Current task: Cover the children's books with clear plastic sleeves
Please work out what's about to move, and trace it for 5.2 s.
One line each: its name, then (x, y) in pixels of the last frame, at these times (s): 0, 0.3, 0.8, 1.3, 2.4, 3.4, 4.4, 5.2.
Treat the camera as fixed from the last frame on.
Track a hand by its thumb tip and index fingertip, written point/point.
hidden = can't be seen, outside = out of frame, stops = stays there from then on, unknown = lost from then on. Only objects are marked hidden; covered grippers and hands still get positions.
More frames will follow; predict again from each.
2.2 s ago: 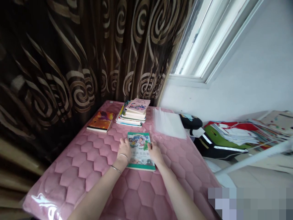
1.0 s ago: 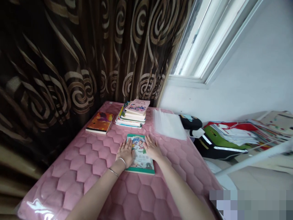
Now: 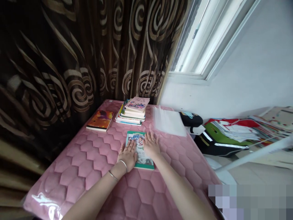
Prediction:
left hand: (137, 153)/(136, 143) (135, 153)/(136, 143) (134, 171)/(137, 157) (128, 166)/(133, 159) (125, 167)/(129, 158) (134, 168)/(138, 163) (124, 166)/(128, 159) (116, 144)/(119, 141)
right hand: (142, 141)/(143, 135) (143, 153)/(141, 144) (141, 168)/(139, 156) (142, 168)/(138, 160) (147, 150)/(145, 151) (138, 167)/(138, 161) (143, 145)/(144, 145) (149, 138)/(151, 139)

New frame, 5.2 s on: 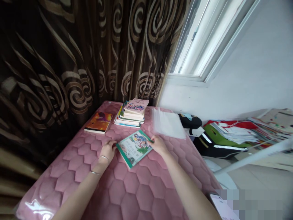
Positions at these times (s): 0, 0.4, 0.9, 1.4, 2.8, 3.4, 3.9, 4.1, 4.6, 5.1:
left hand: (115, 147)/(118, 144) (120, 137)/(121, 134) (123, 158)/(125, 151) (122, 156)/(123, 154) (123, 156)/(122, 152) (122, 154)/(125, 150) (122, 154)/(125, 152) (121, 155)/(124, 151) (135, 158)/(137, 158) (120, 155)/(123, 154)
right hand: (148, 141)/(150, 141) (156, 152)/(156, 151) (157, 162)/(155, 153) (158, 162)/(156, 155) (156, 161)/(154, 153) (157, 162)/(155, 154) (151, 160)/(151, 154) (138, 159)/(139, 156) (142, 158)/(140, 158) (158, 161)/(155, 158)

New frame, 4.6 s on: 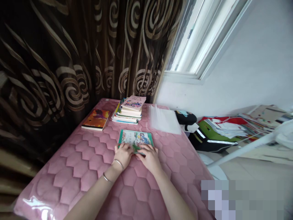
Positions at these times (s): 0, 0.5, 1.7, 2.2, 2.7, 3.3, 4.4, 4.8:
left hand: (132, 153)/(134, 153) (118, 151)/(121, 150) (133, 153)/(133, 152) (117, 151)/(120, 149) (116, 151)/(120, 148) (117, 151)/(120, 148) (121, 143)/(126, 140) (125, 147)/(128, 141)
right hand: (139, 153)/(138, 153) (155, 155)/(152, 152) (137, 152)/(139, 150) (152, 155)/(149, 150) (155, 155)/(149, 149) (142, 137)/(140, 132) (146, 144)/(145, 145) (146, 144)/(145, 143)

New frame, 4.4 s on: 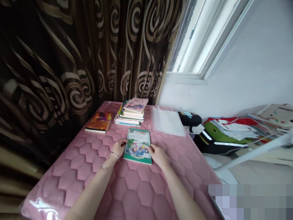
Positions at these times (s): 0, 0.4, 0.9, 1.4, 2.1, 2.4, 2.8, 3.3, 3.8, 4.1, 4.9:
left hand: (124, 145)/(128, 142) (127, 149)/(130, 143) (126, 153)/(131, 145) (127, 154)/(131, 146) (127, 154)/(130, 150) (127, 155)/(131, 156) (137, 163)/(137, 160) (127, 160)/(129, 158) (131, 163)/(134, 156) (137, 162)/(137, 157) (129, 161)/(134, 156)
right hand: (149, 146)/(148, 147) (149, 146)/(148, 145) (149, 147)/(149, 143) (149, 148)/(146, 144) (150, 157)/(147, 156) (148, 159)/(147, 157) (142, 161)/(142, 158) (151, 163)/(143, 158) (145, 164)/(143, 158) (141, 161)/(143, 158) (147, 152)/(144, 152)

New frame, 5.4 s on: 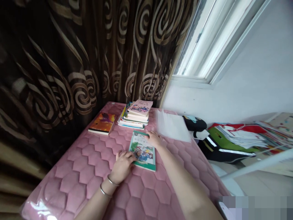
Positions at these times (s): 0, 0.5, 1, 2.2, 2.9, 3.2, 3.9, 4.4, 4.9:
left hand: (132, 162)/(137, 160) (123, 143)/(126, 139) (125, 147)/(126, 142) (132, 157)/(134, 156) (129, 157)/(132, 157) (140, 159)/(142, 159) (124, 156)/(127, 155) (124, 156)/(126, 154) (130, 154)/(133, 149)
right hand: (146, 136)/(146, 134) (157, 149)/(160, 157) (159, 152)/(160, 158) (154, 161)/(156, 163) (158, 164)/(158, 162) (145, 160)/(147, 160) (161, 160)/(159, 160) (148, 139)/(147, 139) (154, 152)/(157, 158)

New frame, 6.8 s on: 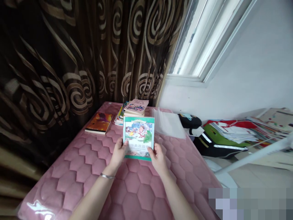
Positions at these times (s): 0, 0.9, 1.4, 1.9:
green illustrated children's book in a clear sleeve: (139, 138) (134, 145) (131, 142) (131, 143)
left hand: (128, 141)/(128, 139) (126, 144)/(126, 146) unknown
right hand: (149, 147)/(149, 147) (144, 147)/(141, 148) (137, 142)/(134, 142) (139, 143)/(136, 145)

